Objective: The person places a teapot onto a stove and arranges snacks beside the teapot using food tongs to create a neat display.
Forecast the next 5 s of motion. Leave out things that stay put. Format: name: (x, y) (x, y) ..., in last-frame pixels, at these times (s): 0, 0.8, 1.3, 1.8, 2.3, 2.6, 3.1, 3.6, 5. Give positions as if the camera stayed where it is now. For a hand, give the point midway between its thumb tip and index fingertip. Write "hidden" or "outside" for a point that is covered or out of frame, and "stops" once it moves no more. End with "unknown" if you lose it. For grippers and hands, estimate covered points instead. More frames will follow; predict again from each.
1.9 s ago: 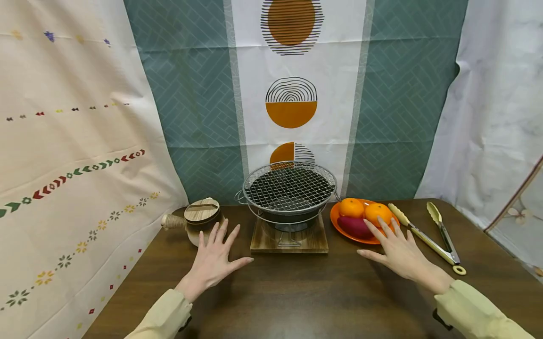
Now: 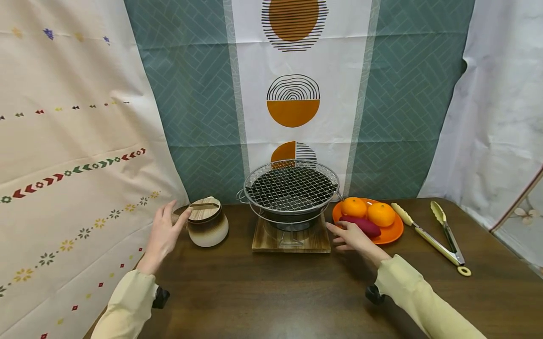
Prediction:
left hand: (179, 205) (153, 212) (152, 219) (159, 225) (162, 225) (165, 219) (167, 217) (168, 215) (164, 223)
right hand: (330, 223) (328, 229) (325, 231) (320, 233) stops

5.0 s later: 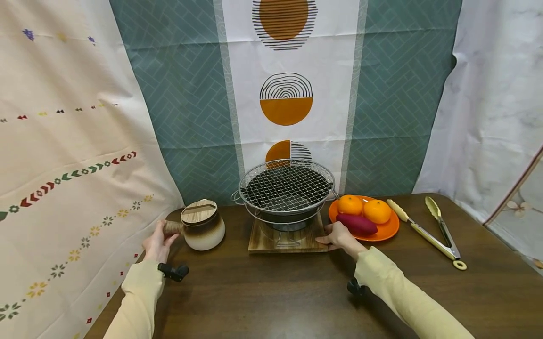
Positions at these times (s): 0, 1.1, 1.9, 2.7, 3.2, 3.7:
ceramic teapot with wooden lid and side handle: (202, 226) (195, 216) (191, 205) (198, 187) (203, 177) (214, 167)
left hand: (158, 227) (149, 218) (145, 206) (151, 187) (156, 174) (168, 162)

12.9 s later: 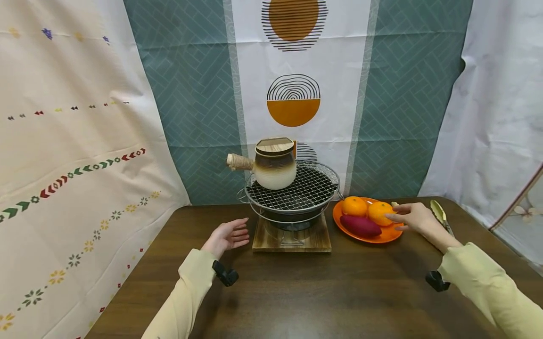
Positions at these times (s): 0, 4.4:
left hand: (243, 222) (254, 239)

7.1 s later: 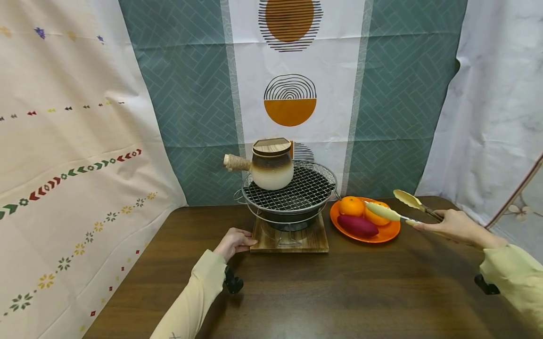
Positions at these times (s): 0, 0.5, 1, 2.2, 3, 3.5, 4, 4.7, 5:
metal food tongs with yellow tips: (415, 215) (413, 218) (412, 219) (409, 224) (413, 222) (415, 215) (412, 205) (408, 194) (404, 188)
orange: (378, 214) (378, 214) (378, 214) (378, 213) (381, 211) (383, 203) (380, 194) (375, 182) (370, 176)
right hand: (426, 226) (422, 229) (418, 229) (414, 228) (416, 228) (419, 222) (417, 214) (414, 205) (410, 201)

